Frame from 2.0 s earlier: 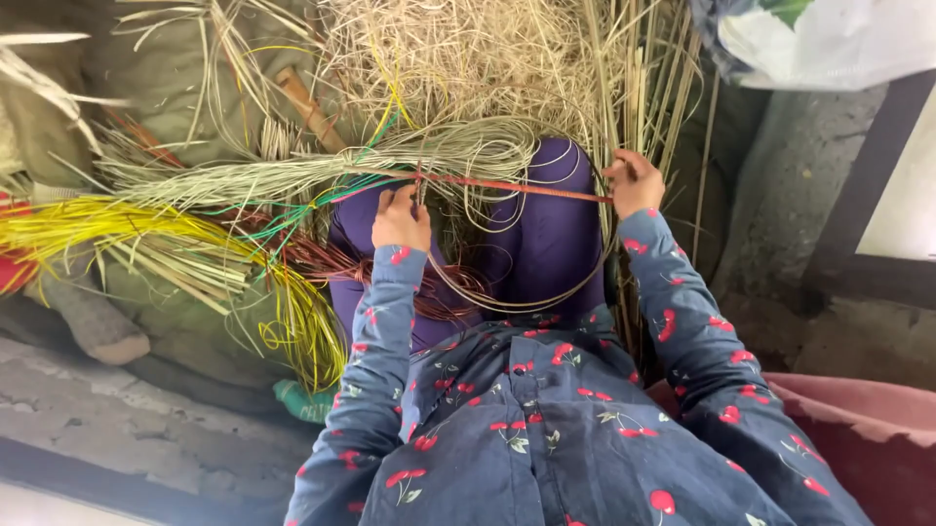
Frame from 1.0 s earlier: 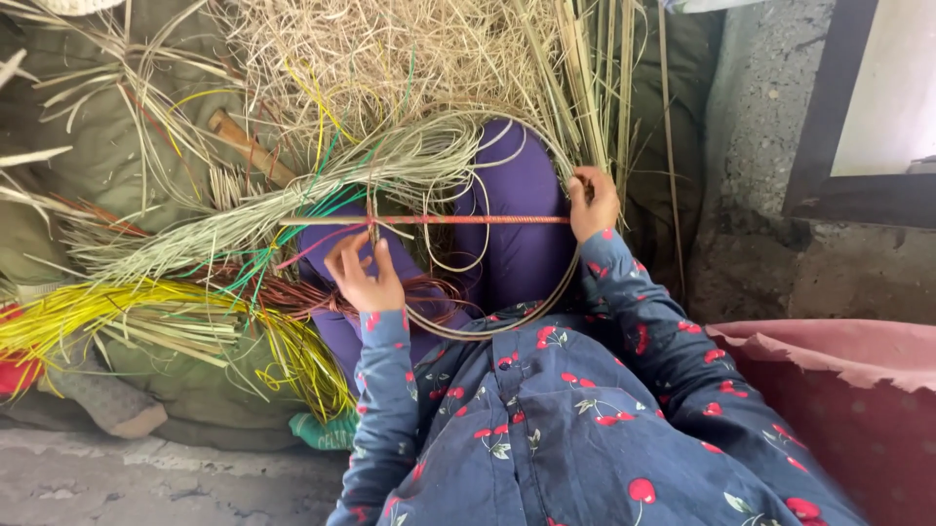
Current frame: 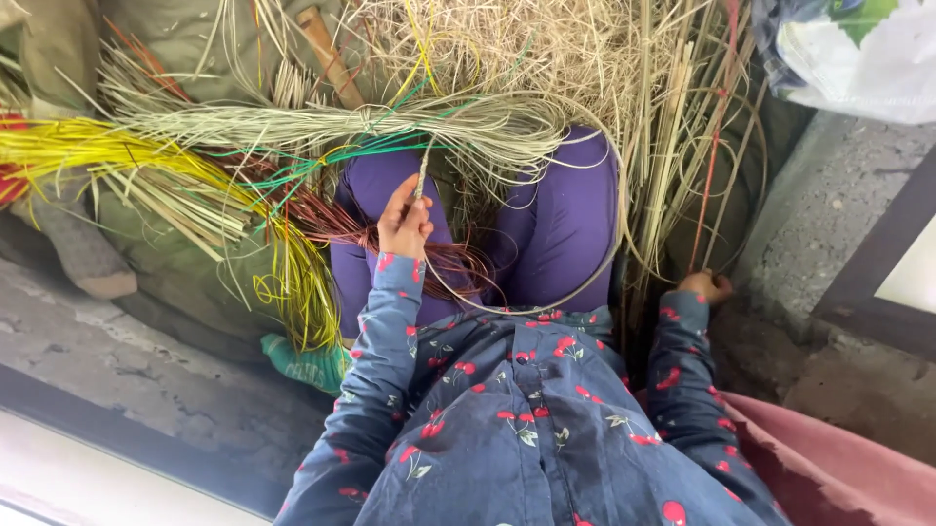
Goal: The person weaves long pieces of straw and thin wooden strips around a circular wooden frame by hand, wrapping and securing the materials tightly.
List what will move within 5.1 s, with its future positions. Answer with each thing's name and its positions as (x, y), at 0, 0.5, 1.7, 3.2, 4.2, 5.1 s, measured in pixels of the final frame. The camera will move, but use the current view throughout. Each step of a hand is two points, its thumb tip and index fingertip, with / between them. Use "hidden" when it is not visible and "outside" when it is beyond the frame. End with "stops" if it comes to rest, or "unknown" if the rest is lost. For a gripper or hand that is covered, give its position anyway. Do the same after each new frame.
circular wooden frame with red crossbar: (711, 175) (619, 173) stops
long thin pale straw strand: (563, 300) (549, 230) (532, 316) (597, 196) (519, 175) (449, 174)
left hand: (419, 203)/(414, 181) (333, 234)/(322, 217) (413, 209)/(385, 179) (344, 238)/(369, 223) (546, 266)/(546, 282) (288, 212)/(291, 203)
right hand: (707, 271)/(720, 275) (610, 236)/(610, 219) (640, 201)/(640, 176) (691, 125)/(694, 100) (515, 260)/(471, 266) (686, 119)/(694, 102)

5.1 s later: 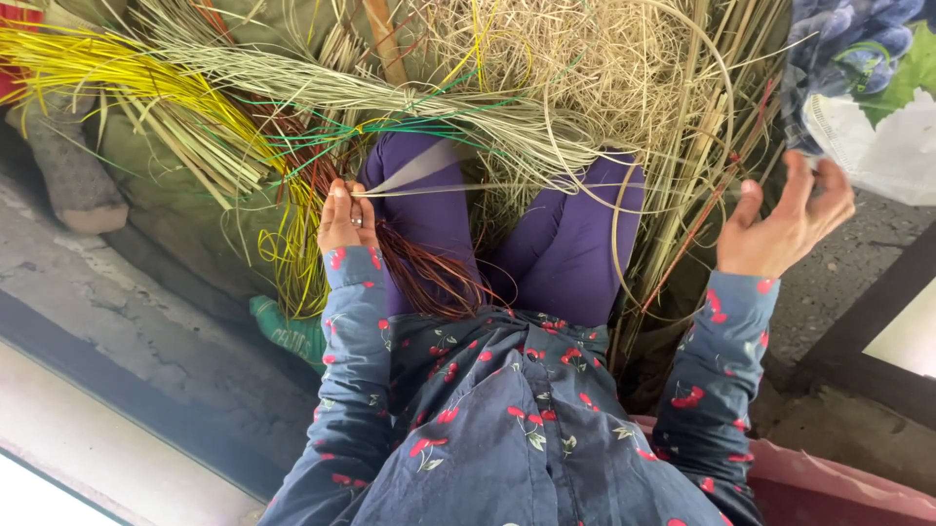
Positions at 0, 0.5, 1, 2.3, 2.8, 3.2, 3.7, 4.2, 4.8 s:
long thin pale straw strand: (505, 186) (502, 180) (483, 189) (510, 223) (441, 216) (527, 200) (430, 170) (513, 179) (494, 188)
knife with curved dark handle: hidden hidden hidden hidden (485, 286) (463, 219) (553, 195) (552, 207) (551, 289)
left hand: (342, 191)/(343, 182) (383, 190)/(379, 185) (387, 195)/(383, 187) (473, 213)/(417, 157) (304, 201)/(291, 200) (433, 208)/(413, 197) (241, 196)/(204, 205) (481, 186)/(482, 188) (432, 160)/(430, 161)
right hand: (758, 182)/(770, 168) (616, 318)/(619, 323) (607, 320)/(622, 328) (559, 205)/(529, 184) (502, 290)/(494, 245) (454, 208)/(452, 230) (557, 157)/(536, 196) (565, 160)/(539, 198) (559, 241)/(555, 310)

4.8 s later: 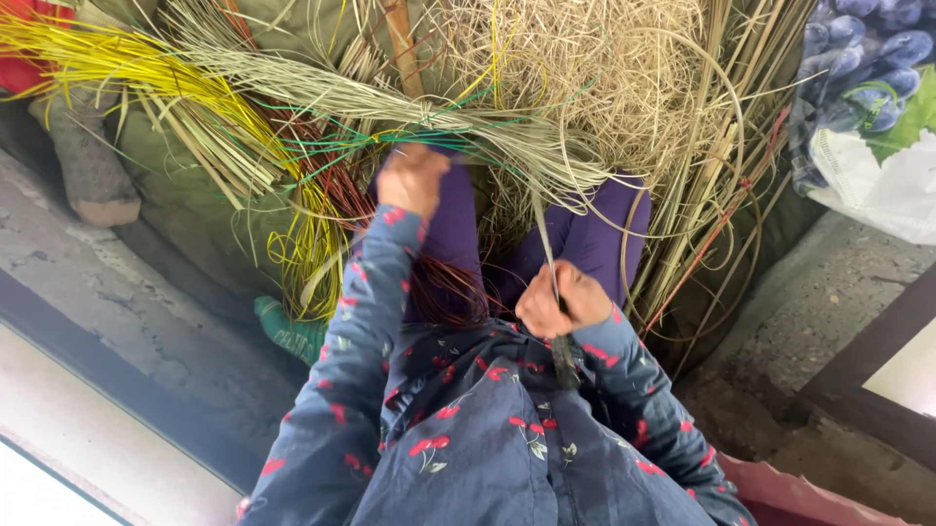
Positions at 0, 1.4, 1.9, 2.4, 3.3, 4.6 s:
circular wooden frame with red crossbar: (699, 248) (699, 248) (729, 215) (854, 249) (742, 56) (742, 56)
long thin pale straw strand: (505, 197) (595, 223) (425, 204) (421, 205) (427, 205) (432, 206)
knife with curved dark handle: (557, 300) (517, 277) stops
tied bundle of flat wooden strips: hidden (658, 272) (658, 272) (658, 272) (658, 272) (648, 213)
left hand: (445, 166)/(442, 167) (489, 244)/(487, 247) (490, 246)/(487, 251) (487, 249)/(484, 255) (488, 247)/(485, 251) (641, 153)/(636, 131)
right hand: (569, 252)/(561, 320) (669, 227)/(663, 229) (679, 232)/(716, 236) (857, 365)/(847, 347) (701, 254)/(699, 251) (605, 301)/(627, 293)

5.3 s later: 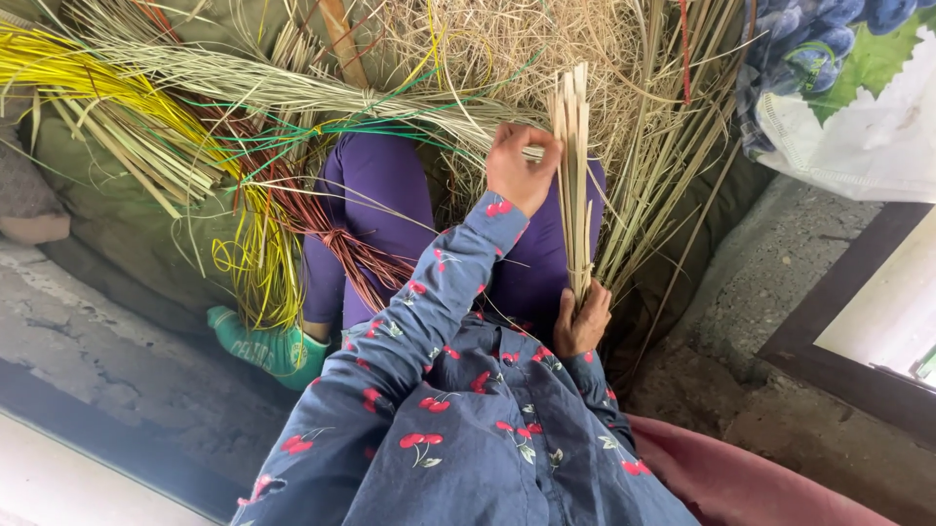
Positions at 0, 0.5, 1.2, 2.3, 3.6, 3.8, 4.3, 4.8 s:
long thin pale straw strand: (395, 215) (395, 215) (395, 215) (519, 179) (533, 204) (545, 217) (505, 206) (468, 240)
tied bundle of flat wooden strips: (575, 190) (597, 205) hidden hidden hidden hidden hidden hidden
single flat wooden strip: (559, 146) (440, 124) (522, 206) (598, 171) (646, 228) (641, 241) (524, 233) (507, 285)
left hand: (552, 139)/(547, 138) (306, 5)/outside (503, 156)/(507, 161) (481, 190)/(482, 186) (335, 150)/(327, 153) (312, 149)/(294, 152) (504, 218)/(503, 205) (422, 173)/(431, 163)
right hand: (566, 292)/(587, 280) (587, 294)/(605, 289) (536, 236)/(525, 195) (571, 187)/(582, 192) (608, 230)/(610, 242) (610, 218)/(603, 231) (503, 223)/(499, 223) (473, 283)/(471, 289)

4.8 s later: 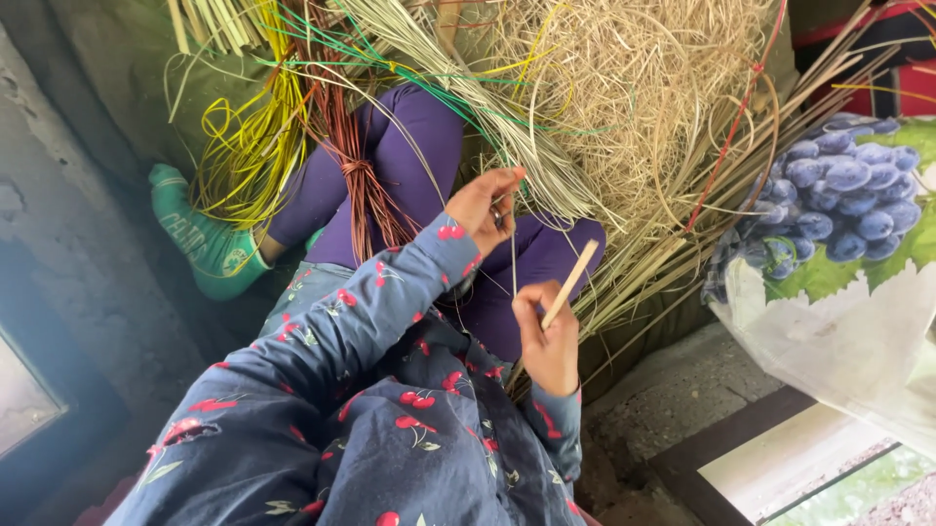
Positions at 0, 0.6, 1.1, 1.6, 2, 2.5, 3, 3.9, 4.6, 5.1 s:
long thin pale straw strand: (513, 256) (534, 257) (535, 254) (478, 271) (469, 291) (529, 238) (492, 261) (508, 255) (528, 227) (507, 270)
single flat wooden strip: (553, 314) (581, 287) (555, 300) (493, 329) (592, 248) (561, 270) (543, 323) (544, 309) (565, 250) (571, 257)
left hand: (514, 177)/(521, 173) (562, 220)/(565, 217) (546, 219)/(551, 218) (501, 202)/(507, 202) (496, 197)/(503, 195) (523, 226)/(533, 230) (483, 181)/(490, 180) (518, 200)/(520, 197) (548, 208)/(548, 203) (533, 219)/(541, 224)
right hand: (522, 297)/(516, 301) (552, 263)/(554, 259) (525, 282)/(525, 302) (466, 321)/(481, 340) (566, 232)/(577, 220) (530, 246)/(531, 245) (501, 325)/(500, 329) (511, 297)/(504, 305) (533, 232)/(529, 229) (552, 246)/(546, 243)

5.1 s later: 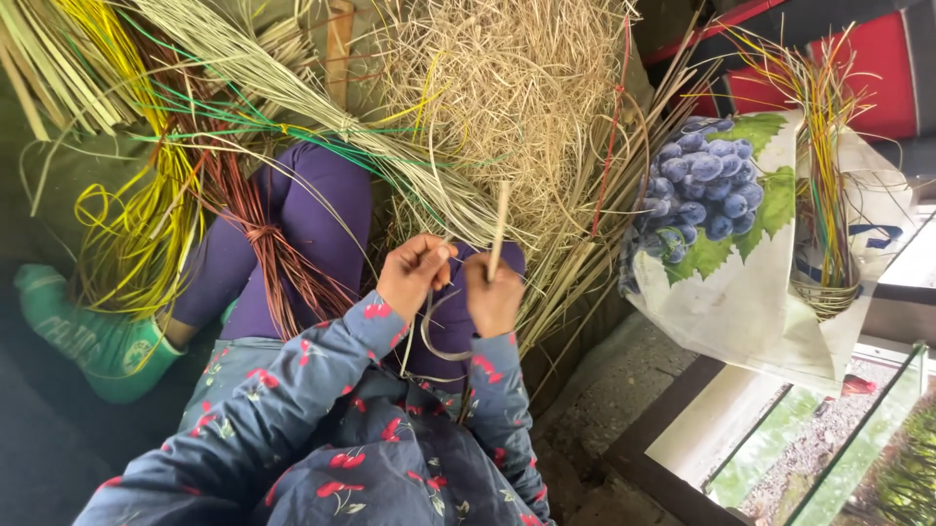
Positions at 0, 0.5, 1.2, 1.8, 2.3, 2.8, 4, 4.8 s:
long thin pale straw strand: (431, 300) (455, 255) (469, 258) (459, 256) (462, 252) (500, 253) (497, 247) (491, 248)
single flat wooden strip: (491, 275) (544, 273) (511, 249) (510, 253) (590, 265) (549, 268) (546, 263) (536, 260)
left hand: (448, 247)/(455, 250) (399, 202)/(402, 186) (467, 247)/(461, 251) (459, 256)/(459, 254) (368, 236)/(361, 226) (498, 268)/(494, 250) (485, 255)/(491, 256) (482, 252)/(482, 243)
right hand: (472, 268)/(466, 266) (511, 257)/(508, 242) (470, 232)/(471, 222) (461, 241)/(460, 233) (557, 244)/(549, 236) (513, 246)/(508, 244) (515, 249)/(513, 244) (505, 242)/(499, 243)

